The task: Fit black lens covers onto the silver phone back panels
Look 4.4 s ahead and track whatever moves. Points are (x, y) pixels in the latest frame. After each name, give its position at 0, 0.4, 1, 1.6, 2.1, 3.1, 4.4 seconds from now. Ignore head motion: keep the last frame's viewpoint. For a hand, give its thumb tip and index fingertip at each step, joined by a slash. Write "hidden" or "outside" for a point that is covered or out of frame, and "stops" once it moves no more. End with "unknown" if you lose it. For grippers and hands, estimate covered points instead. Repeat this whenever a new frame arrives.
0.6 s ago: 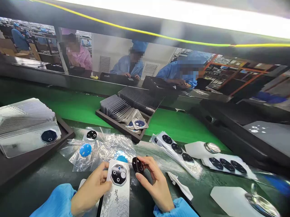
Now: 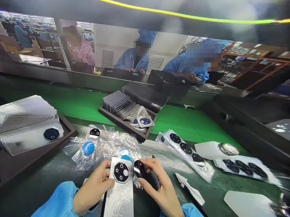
silver phone back panel: (120, 192) (120, 194) (120, 194) (120, 195) (121, 198) (122, 203) (118, 204)
round black lens cover: (140, 169) (140, 169) (139, 169) (139, 169) (136, 172) (126, 180) (125, 184)
left hand: (118, 182)/(119, 167) (118, 182)/(119, 168) (119, 181)/(120, 168) (118, 182)/(119, 169) (121, 186)/(122, 173) (121, 187)/(125, 177) (118, 183)/(115, 168)
right hand: (141, 176)/(139, 162) (140, 175)/(139, 162) (140, 176)/(138, 162) (140, 175)/(138, 162) (137, 179)/(136, 165) (128, 189)/(126, 172) (121, 194)/(125, 176)

